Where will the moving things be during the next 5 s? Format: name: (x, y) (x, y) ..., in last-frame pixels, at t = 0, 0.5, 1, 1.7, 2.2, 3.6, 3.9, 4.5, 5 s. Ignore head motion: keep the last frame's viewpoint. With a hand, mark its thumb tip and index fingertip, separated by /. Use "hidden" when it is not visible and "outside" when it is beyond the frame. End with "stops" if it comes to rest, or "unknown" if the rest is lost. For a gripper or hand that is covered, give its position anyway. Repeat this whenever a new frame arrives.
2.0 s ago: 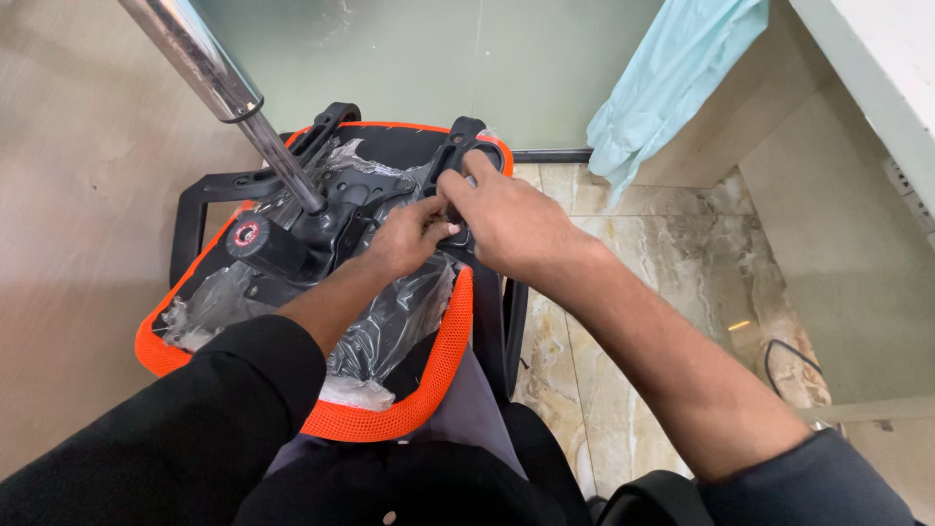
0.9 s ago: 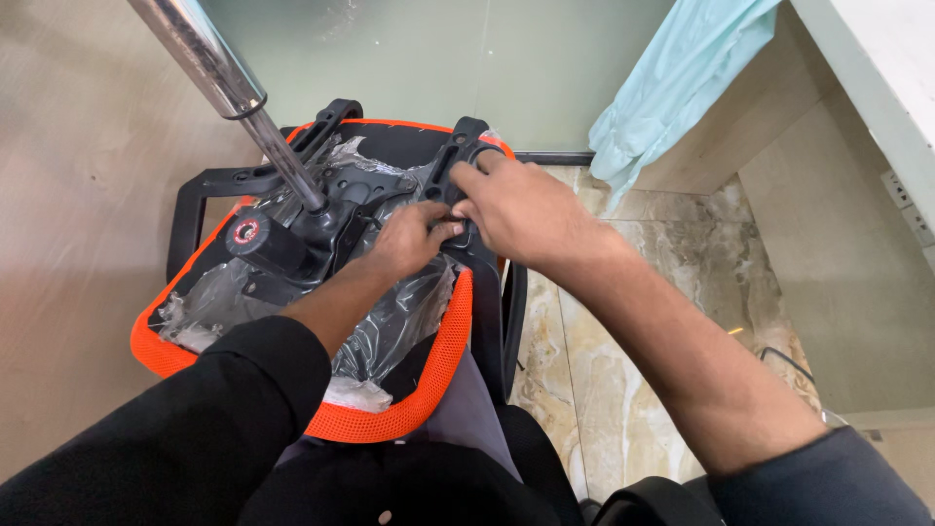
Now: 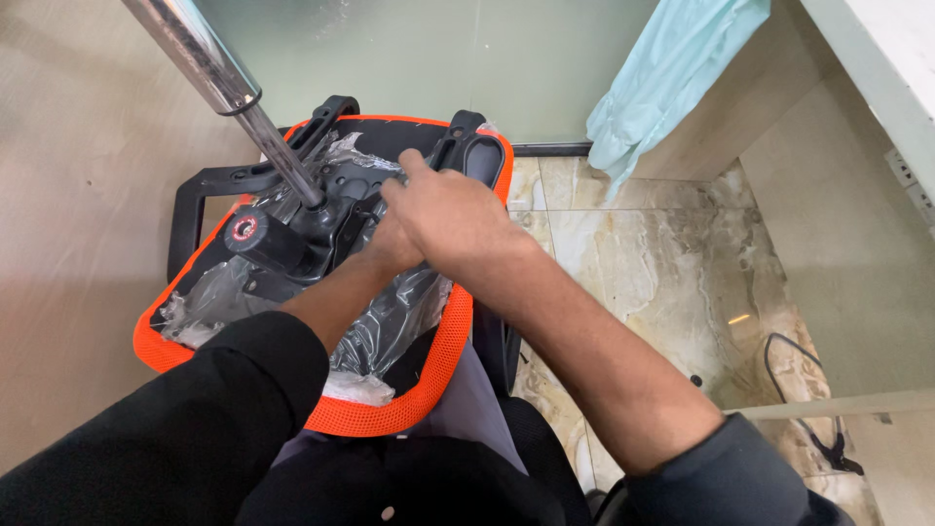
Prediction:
left hand: (450, 223)/(447, 198) (447, 227)/(437, 215) (439, 218)/(438, 216) (443, 221)/(450, 211) stops
right hand: (422, 224)/(406, 196) (443, 241)/(428, 202) (444, 233)/(438, 206) (440, 211)/(468, 197) (446, 194)/(475, 175) (453, 216)/(454, 175) (433, 165)/(464, 152) (436, 200)/(466, 170) (421, 197)/(467, 170)

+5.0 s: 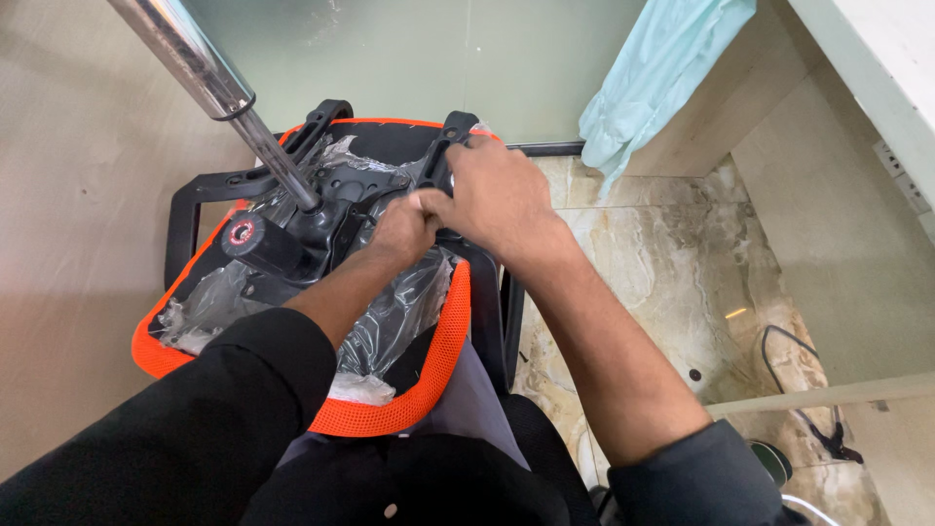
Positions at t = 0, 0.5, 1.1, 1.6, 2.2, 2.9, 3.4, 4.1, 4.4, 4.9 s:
left hand: (434, 218)/(447, 212) (437, 216)/(433, 214) (433, 214)/(426, 215) (433, 215)/(433, 213) (438, 218)/(448, 205) (443, 221)/(443, 219) (446, 223)/(446, 216) (449, 218)/(441, 213) stops
right hand: (420, 200)/(464, 173) (418, 192)/(464, 177) (403, 198)/(435, 170) (420, 194)/(452, 186) (438, 219)/(431, 195) (428, 204)/(455, 185) (420, 190)/(467, 188) (442, 176)/(445, 146) (459, 186)/(432, 152) (429, 188)/(417, 156)

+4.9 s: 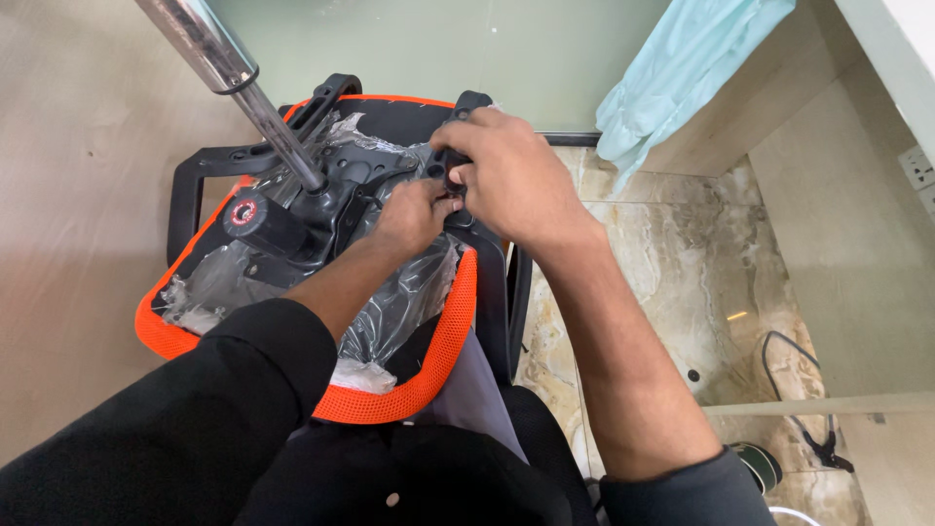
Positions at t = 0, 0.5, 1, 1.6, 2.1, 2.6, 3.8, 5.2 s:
black and red screwdriver with silver cap: (454, 165) (469, 143) (464, 152) (477, 148) (468, 156) hidden (467, 120) (445, 118)
right hand: (445, 174)/(434, 139) (462, 154)/(465, 121) (447, 156)/(478, 138) (439, 146)/(493, 143) (448, 159)/(470, 155) (461, 155)/(443, 110) (448, 130)/(474, 91) (424, 132)/(430, 83)

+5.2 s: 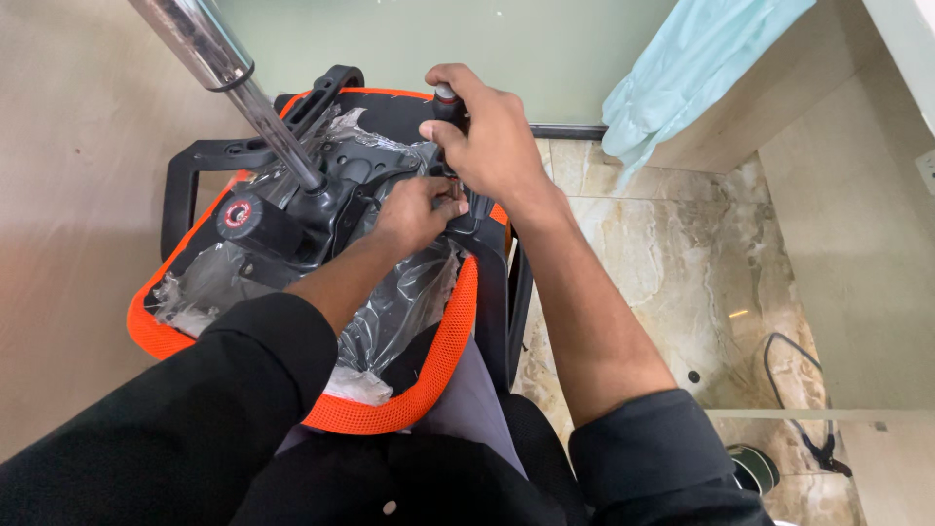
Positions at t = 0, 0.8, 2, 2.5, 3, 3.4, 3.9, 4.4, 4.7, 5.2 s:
black and red screwdriver with silver cap: (449, 117) (468, 134) (486, 177) (500, 188) (489, 161) (484, 156) (489, 165) (493, 169) (491, 165) (487, 172)
right hand: (426, 131)/(434, 79) (430, 129)/(477, 114) (481, 187)/(473, 168) (496, 192)/(482, 182) (479, 176)/(474, 124) (465, 150)/(484, 123) (472, 170)/(486, 133) (474, 174)/(484, 122) (475, 176)/(499, 142) (459, 184)/(487, 132)

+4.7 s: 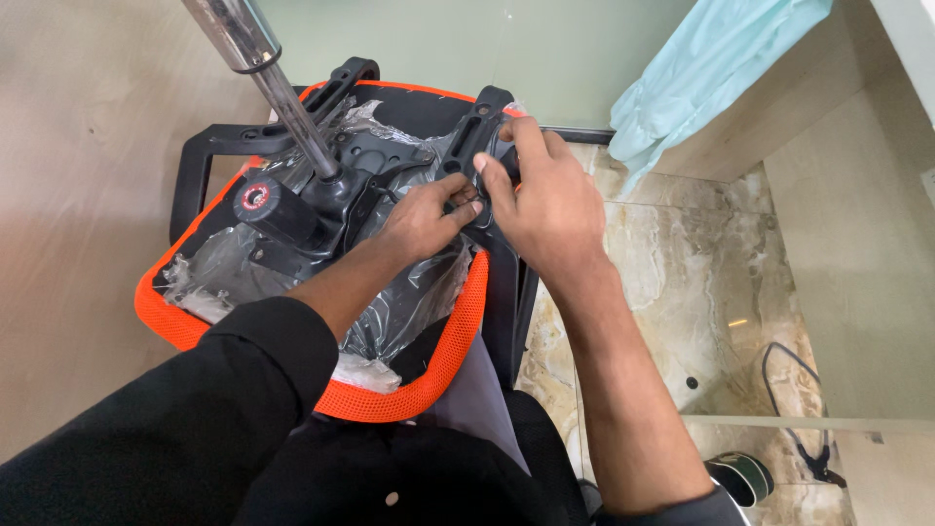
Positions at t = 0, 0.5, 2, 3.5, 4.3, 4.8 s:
right hand: (491, 173)/(516, 139) (475, 180)/(506, 128) (469, 169)/(499, 134) (481, 168)/(509, 141) (468, 174)/(502, 142) (466, 160)/(489, 133)

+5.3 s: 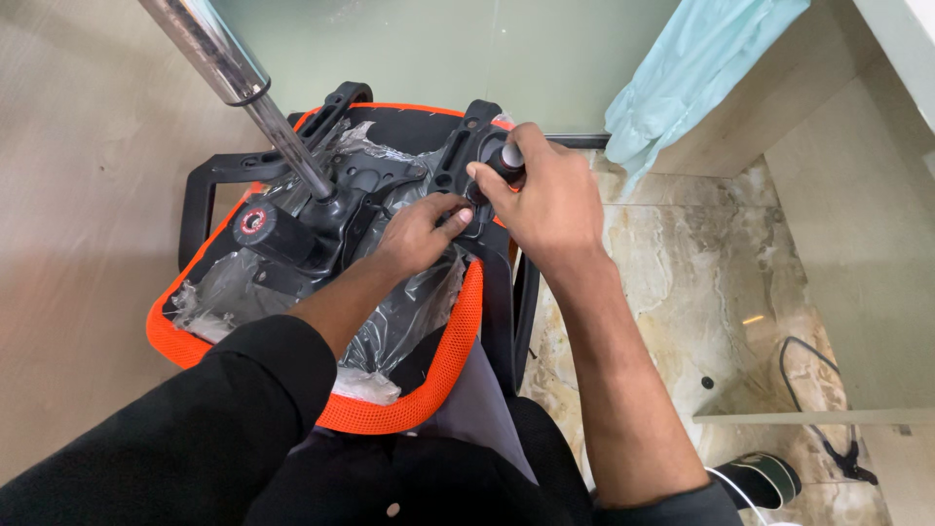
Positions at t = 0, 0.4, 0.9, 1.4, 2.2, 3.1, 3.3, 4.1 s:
black and red screwdriver with silver cap: (504, 162) (499, 165) (506, 164) (503, 174) (492, 181) (488, 183) (505, 168) (489, 191)
right hand: (481, 174)/(514, 155) (480, 172)/(491, 132) (477, 171)/(512, 149) (470, 172)/(513, 166) (494, 199)/(480, 156) (484, 195)/(476, 154) (476, 167)/(501, 147) (484, 212)/(485, 171)

